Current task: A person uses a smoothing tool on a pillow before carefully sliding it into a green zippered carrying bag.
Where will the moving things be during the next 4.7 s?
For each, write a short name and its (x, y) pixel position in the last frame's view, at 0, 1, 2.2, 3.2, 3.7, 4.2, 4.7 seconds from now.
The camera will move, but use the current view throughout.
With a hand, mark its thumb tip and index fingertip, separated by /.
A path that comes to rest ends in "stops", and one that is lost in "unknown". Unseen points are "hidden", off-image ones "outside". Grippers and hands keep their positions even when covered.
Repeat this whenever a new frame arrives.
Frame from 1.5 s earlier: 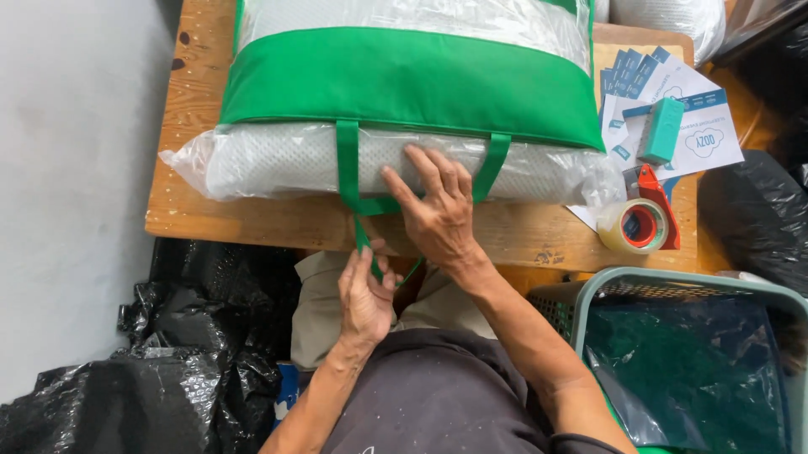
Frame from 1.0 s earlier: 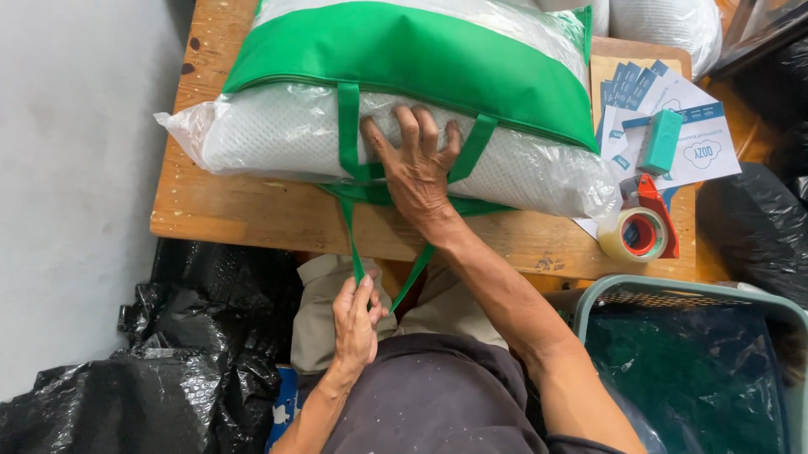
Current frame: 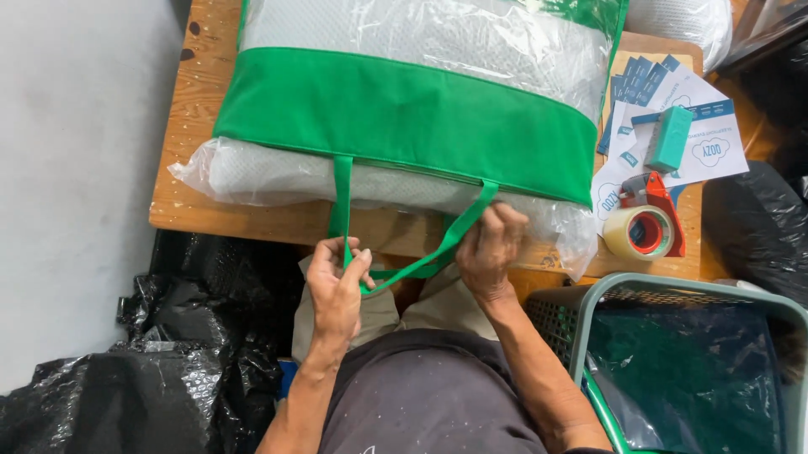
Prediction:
green zippered carrying bag with clear window: (414, 95) (406, 100) (410, 59) (414, 59) (410, 81) (413, 80) (407, 76)
white plastic-wrapped pillow: (417, 63) (414, 41) (408, 11) (421, 17) (415, 34) stops
left hand: (367, 252)/(357, 241) (396, 303)/(390, 296) (246, 144)/(225, 122) (256, 130)/(225, 123) (219, 147)/(210, 153) (263, 147)/(225, 86) (246, 122)/(228, 145)
right hand: (470, 217)/(475, 212) (377, 173)/(352, 166) (334, 159)/(308, 148) (575, 143)/(582, 133) (582, 148)/(591, 181) (554, 177)/(589, 114) (573, 155)/(576, 146)

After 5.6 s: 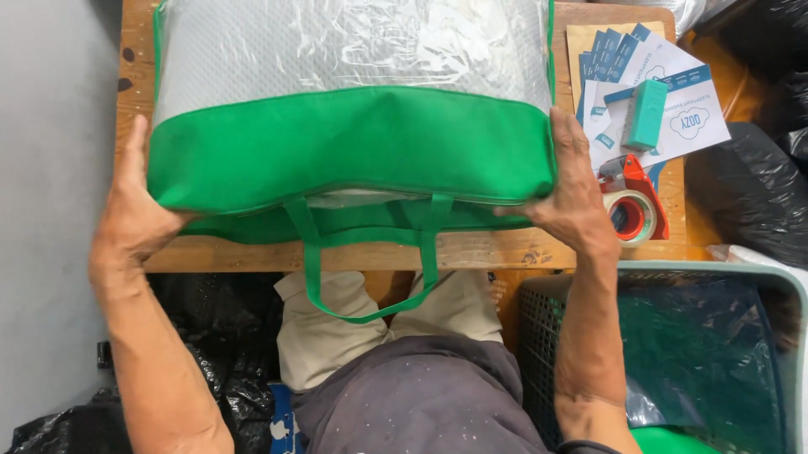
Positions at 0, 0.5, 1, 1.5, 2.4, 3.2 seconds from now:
green zippered carrying bag with clear window: (356, 107) (358, 89) (361, 112) (360, 103) (368, 122) (365, 126)
white plastic-wrapped pillow: (356, 48) (355, 39) (358, 59) (359, 44) (363, 63) (362, 60)
left hand: (210, 199)/(139, 116) (197, 137)/(183, 147) (211, 158)/(162, 143) (224, 175)/(163, 103) (224, 192)/(179, 151) (308, 79)/outside
right hand: (518, 206)/(557, 112) (529, 140)/(542, 133) (517, 149)/(561, 127) (521, 168)/(558, 89) (543, 180)/(554, 115) (435, 78)/outside

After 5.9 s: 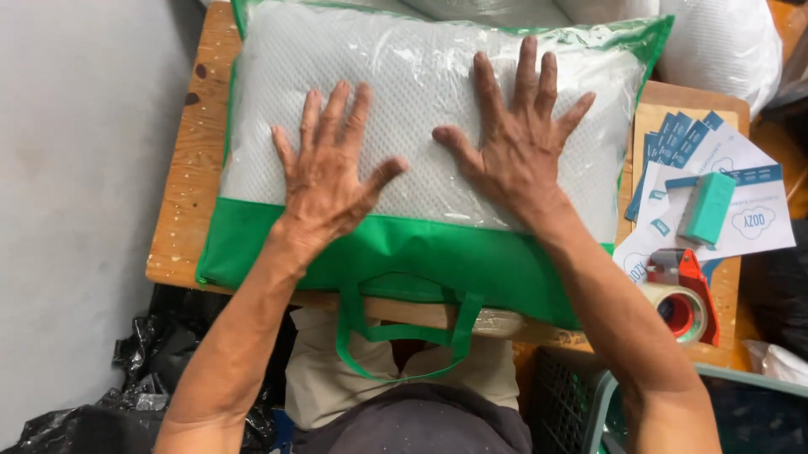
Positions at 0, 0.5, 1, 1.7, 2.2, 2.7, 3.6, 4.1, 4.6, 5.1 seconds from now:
white plastic-wrapped pillow: (423, 139) (421, 143) (422, 134) (417, 142) (418, 140) (414, 152) (417, 134) (418, 145) (430, 152) (427, 154)
left hand: (396, 161)/(354, 83) outside (404, 66)/(382, 1) (441, 150)/(429, 83) (440, 133)/(427, 73) (455, 209)/(437, 107) (392, 192)/(321, 98) (377, 198)/(308, 115) (368, 205)/(294, 127) (202, 240)/(205, 230)
right hand: (456, 112)/(501, 42) (443, 151)/(491, 77) (443, 137)/(484, 70) (444, 136)/(506, 74) (511, 143)/(552, 92) (484, 174)/(556, 114) (495, 200)/(582, 127) (502, 207)/(578, 138) (497, 211)/(586, 145) (284, 315)/(286, 293)

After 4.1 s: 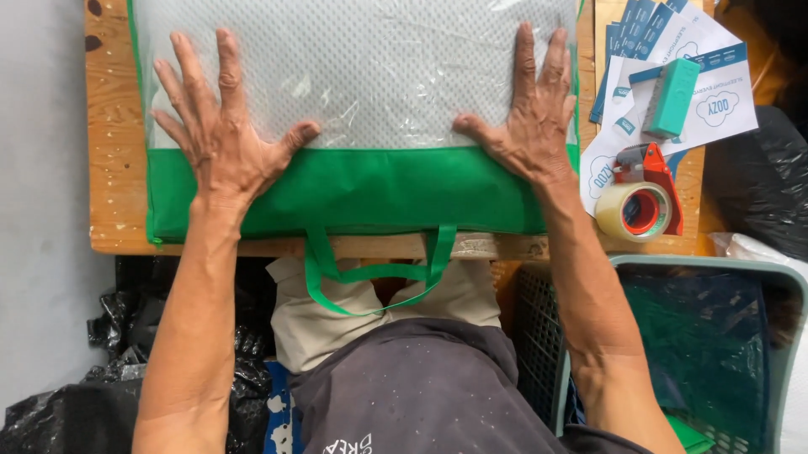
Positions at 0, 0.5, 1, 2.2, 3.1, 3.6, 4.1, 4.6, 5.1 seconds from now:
green zippered carrying bag with clear window: (364, 101) (369, 112) (376, 107) (366, 120) (367, 120) (367, 124) (364, 129) (366, 132) (366, 125)
white plastic-wrapped pillow: (364, 69) (377, 76) (368, 77) (363, 91) stops
left hand: (319, 127)/(219, 36) (312, 138)/(206, 54) (141, 203)/(145, 194) (132, 207)/(133, 209) (270, 204)/(265, 206) (272, 207)/(266, 209) (261, 205)/(256, 212) (343, 229)/(345, 228) (342, 198)/(345, 208)
right hand: (457, 122)/(530, 30) (452, 127)/(538, 36) (242, 266)/(237, 243) (240, 253)/(245, 253) (323, 233)/(313, 239) (300, 236)/(304, 239) (368, 236)/(377, 243) (449, 225)/(442, 224) (392, 257)/(386, 234)

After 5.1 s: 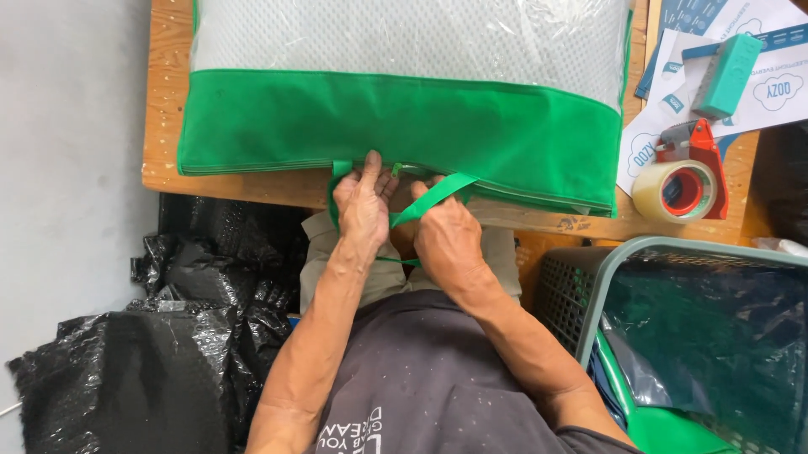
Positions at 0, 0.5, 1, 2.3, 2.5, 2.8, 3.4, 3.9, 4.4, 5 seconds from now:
left hand: (377, 151)/(378, 164) (374, 160)/(377, 176) (376, 158)/(379, 170) (368, 150)/(371, 158) (370, 152)/(370, 159) (368, 146)/(370, 161) (561, 185)/(557, 180) (564, 182)/(558, 193) (556, 224)/(550, 208) (446, 158)/(439, 172)
right hand: (420, 214)/(416, 191) (393, 184)/(405, 181) (401, 184)/(412, 192) (459, 198)/(463, 208) (482, 202)/(483, 211) (512, 204)/(512, 214) (584, 177)/(606, 169) (550, 181)/(586, 189) (597, 192)/(597, 202) (606, 187)/(622, 198)

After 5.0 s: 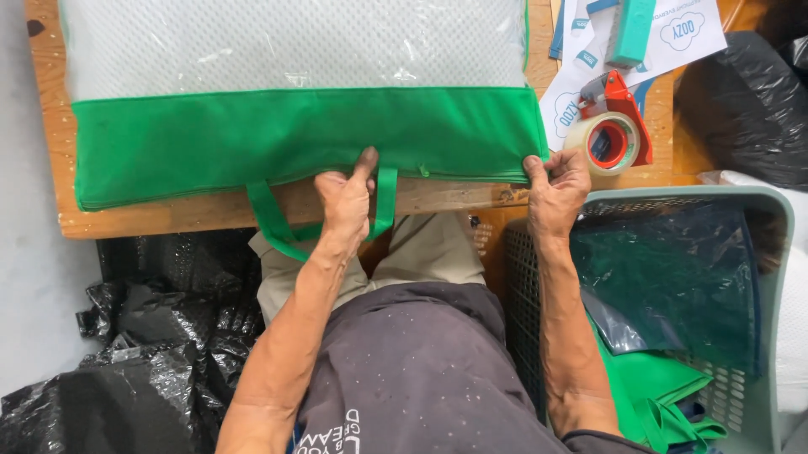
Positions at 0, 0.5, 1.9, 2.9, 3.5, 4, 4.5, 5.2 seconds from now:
green zippered carrying bag with clear window: (303, 86) (304, 91) (300, 91) (307, 46) (315, 55) (299, 36) (313, 58) (299, 40)
white plastic-wrapped pillow: (300, 45) (300, 45) (297, 50) (307, 11) (314, 24) (302, 12) (314, 33) (302, 20)
left hand: (373, 155)/(369, 170) (373, 171)/(371, 186) (371, 186)/(369, 208) (284, 22)/outside (283, 33)/outside outside outside outside
right hand: (535, 155)/(551, 163) (427, 184)/(453, 179) (512, 133)/(527, 111) outside outside outside outside outside

